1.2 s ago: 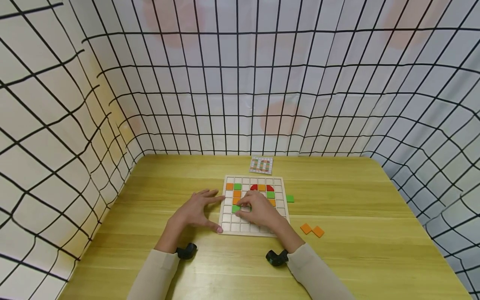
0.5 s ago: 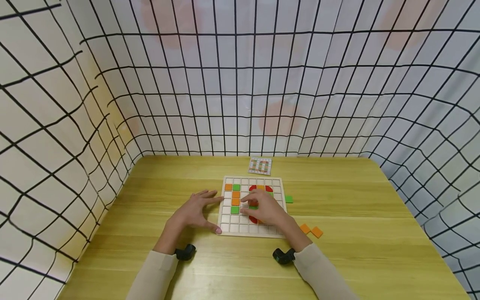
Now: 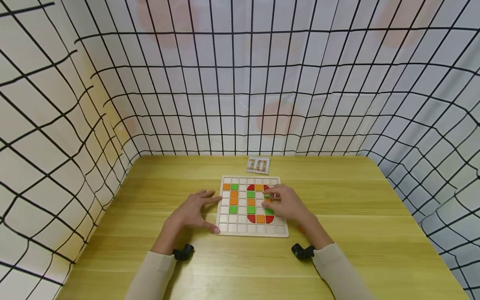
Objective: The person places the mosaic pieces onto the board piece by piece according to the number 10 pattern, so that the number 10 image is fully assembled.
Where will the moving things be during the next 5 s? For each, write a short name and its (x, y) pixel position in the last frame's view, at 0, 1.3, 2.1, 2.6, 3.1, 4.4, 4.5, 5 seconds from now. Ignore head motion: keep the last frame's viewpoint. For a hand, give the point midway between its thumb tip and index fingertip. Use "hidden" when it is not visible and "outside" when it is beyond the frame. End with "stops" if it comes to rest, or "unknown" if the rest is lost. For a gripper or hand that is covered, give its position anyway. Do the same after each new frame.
green square tile: hidden (291, 198) (289, 197) (275, 201) (255, 206) (233, 217) stops
right hand: (265, 199) (295, 199) (293, 199) (278, 202) (259, 208) (236, 218) (237, 218) (240, 216)

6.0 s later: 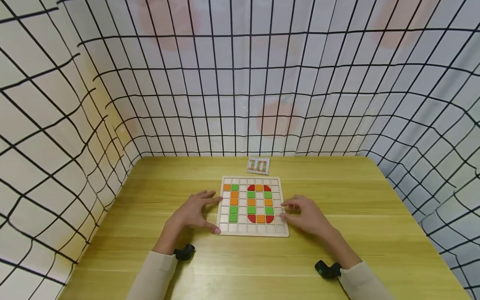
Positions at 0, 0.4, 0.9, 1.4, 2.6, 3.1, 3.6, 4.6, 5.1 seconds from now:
orange square tile: (302, 227) (302, 227) (303, 223) (304, 219) (287, 206) (267, 205) (247, 207) (225, 216) (225, 218)
right hand: (283, 211) (296, 215) (305, 217) (305, 217) (289, 208) (269, 208) (249, 209) (227, 217) (227, 218)

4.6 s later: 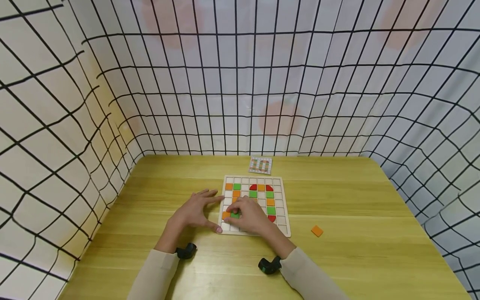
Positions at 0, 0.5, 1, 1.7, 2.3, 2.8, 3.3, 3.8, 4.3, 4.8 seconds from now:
orange square tile: (317, 231) (317, 231) (317, 231) hidden hidden (317, 230) (320, 222) (320, 220) (311, 215) (296, 209)
right hand: (229, 216) (229, 218) (234, 213) (270, 210) (303, 215) (319, 227) (323, 223) (322, 222) (313, 215) (298, 211)

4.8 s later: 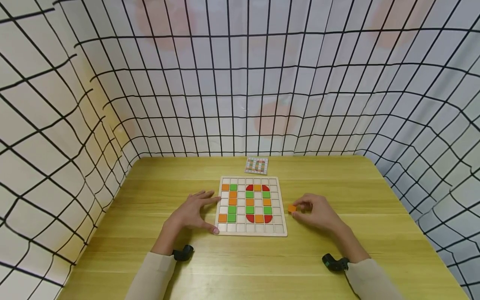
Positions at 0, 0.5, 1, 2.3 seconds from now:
orange square tile: (292, 208) (269, 209) (249, 213) (240, 218)
right hand: (295, 210) (273, 211) (254, 215) (245, 218)

